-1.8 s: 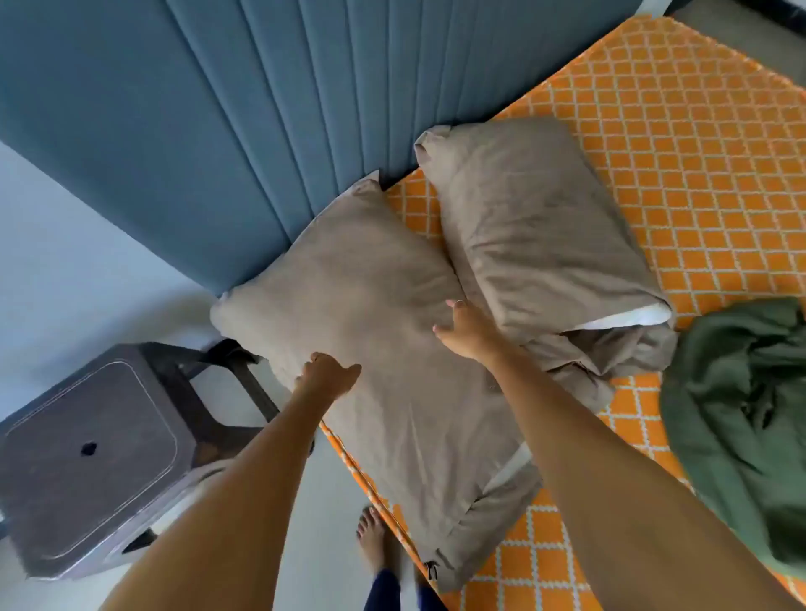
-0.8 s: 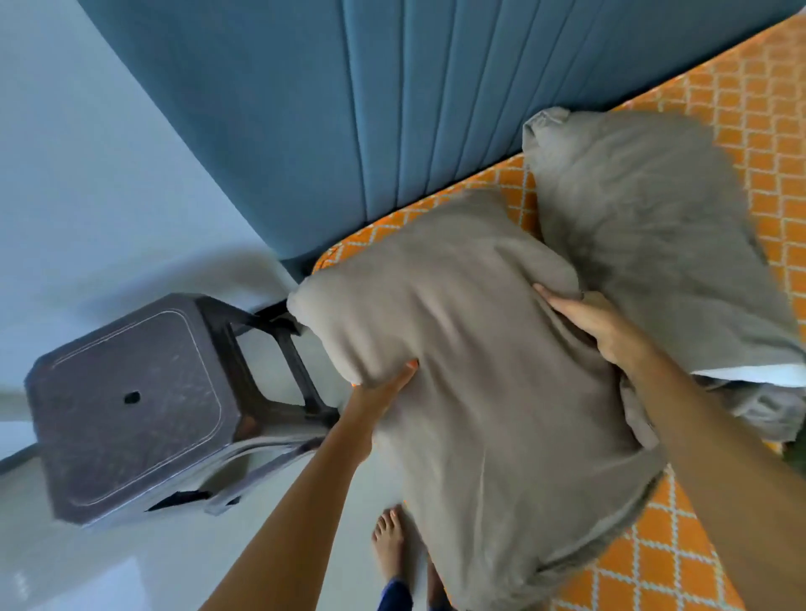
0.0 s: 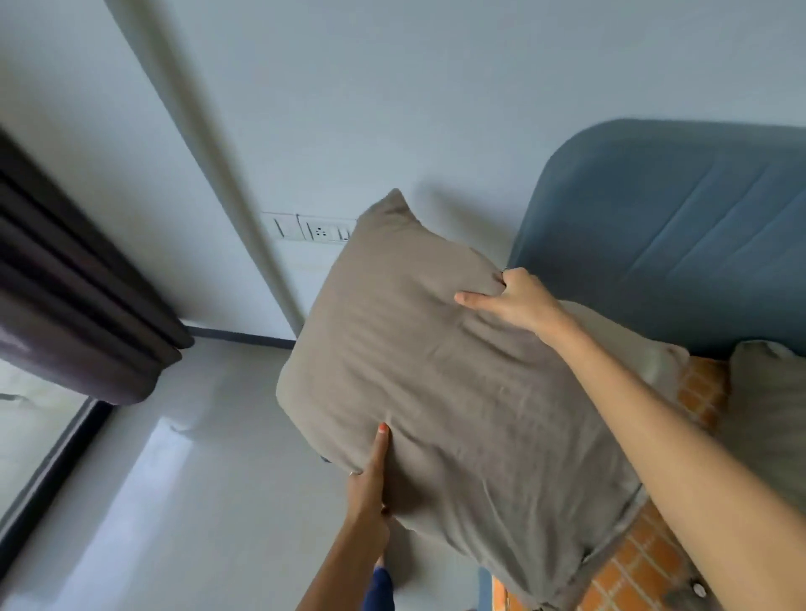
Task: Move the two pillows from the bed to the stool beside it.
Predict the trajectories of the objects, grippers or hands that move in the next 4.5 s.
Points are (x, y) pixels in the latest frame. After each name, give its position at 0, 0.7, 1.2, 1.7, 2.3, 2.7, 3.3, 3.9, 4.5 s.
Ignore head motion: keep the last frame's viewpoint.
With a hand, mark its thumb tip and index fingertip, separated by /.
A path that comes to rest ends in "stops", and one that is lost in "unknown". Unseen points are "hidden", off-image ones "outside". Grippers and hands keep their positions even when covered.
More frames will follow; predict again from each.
taupe pillow: (460, 397) (382, 372) (380, 381) (399, 322) stops
taupe pillow: (766, 422) (766, 422) (766, 422) (766, 422) (766, 422) (766, 422) outside outside (732, 436)
left hand: (390, 424)/(379, 452) (340, 356)/(334, 387) (362, 341)/(344, 344) (502, 347)/(476, 332) (742, 432)/(743, 439) (783, 454)/(762, 448) (775, 473)/(731, 462) (729, 456)/(690, 441) (586, 435)/(577, 432)
right hand: (448, 295)/(473, 297) (352, 275)/(361, 255) (373, 335)/(381, 309) (523, 361)/(544, 358) outside outside outside outside (784, 415)/(768, 403)

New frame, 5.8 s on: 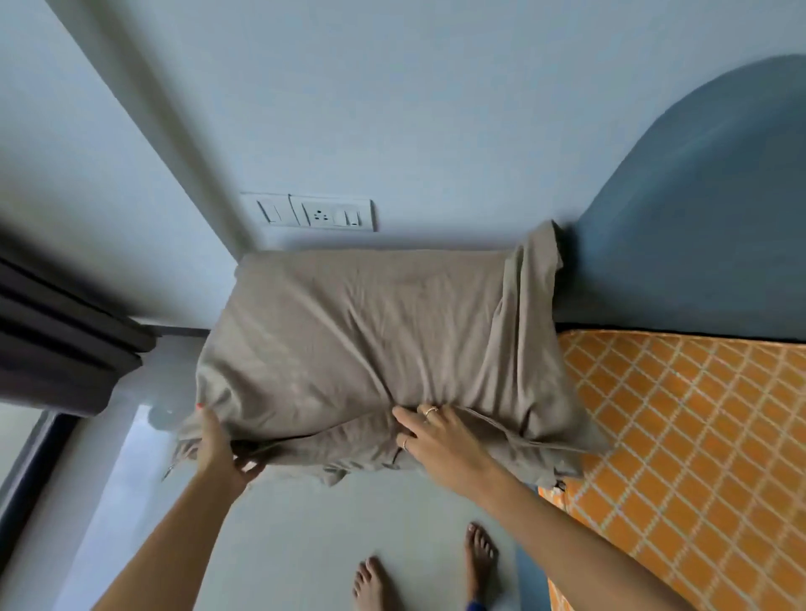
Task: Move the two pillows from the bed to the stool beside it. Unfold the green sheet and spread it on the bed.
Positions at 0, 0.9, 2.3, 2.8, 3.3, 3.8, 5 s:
taupe pillow: (384, 353) (374, 408) hidden hidden hidden hidden hidden
left hand: (216, 396)/(234, 420) (425, 455)/(416, 381) outside outside outside outside unknown
right hand: (437, 471)/(414, 452) (586, 591)/(580, 596) unknown

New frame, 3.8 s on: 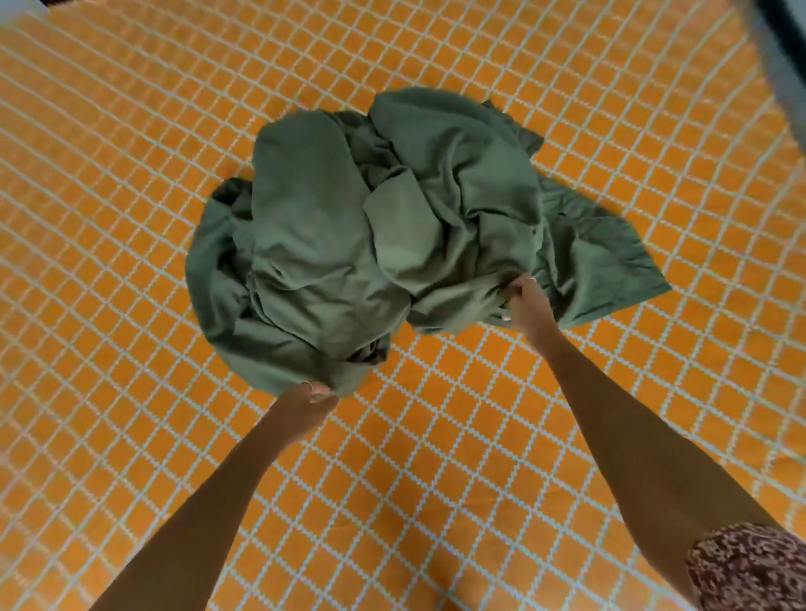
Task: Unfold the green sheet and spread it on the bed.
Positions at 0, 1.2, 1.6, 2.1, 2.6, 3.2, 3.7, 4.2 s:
green sheet: (390, 239) outside (332, 547) hidden outside (380, 525) hidden hidden
left hand: (335, 400)/(326, 393) (233, 393)/(207, 285) outside unknown

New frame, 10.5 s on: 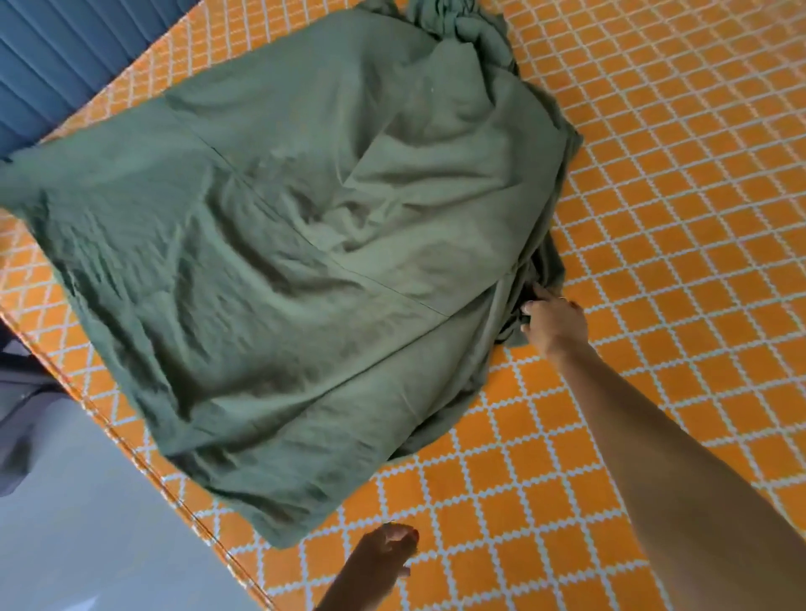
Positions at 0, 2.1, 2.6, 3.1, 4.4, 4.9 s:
green sheet: (321, 246) hidden (610, 381) hidden outside outside

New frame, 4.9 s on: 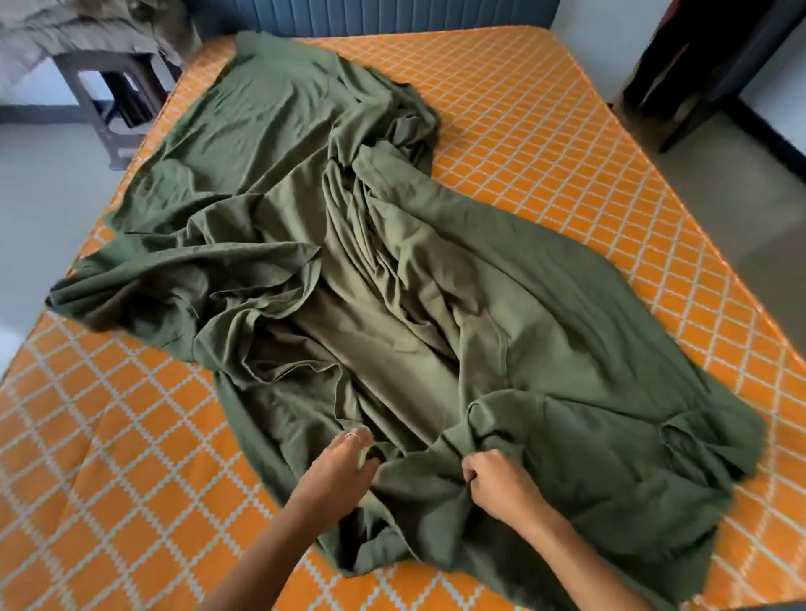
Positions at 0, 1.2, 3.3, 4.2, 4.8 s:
green sheet: (403, 315) (392, 341) (252, 347) (246, 372) (341, 360)
left hand: (377, 456)/(374, 430) outside outside outside outside/(400, 576)
right hand: (486, 477)/(470, 485) (659, 486)/(652, 485) (125, 591)/(177, 541) (391, 513)/(383, 474) (506, 554)/(487, 542)

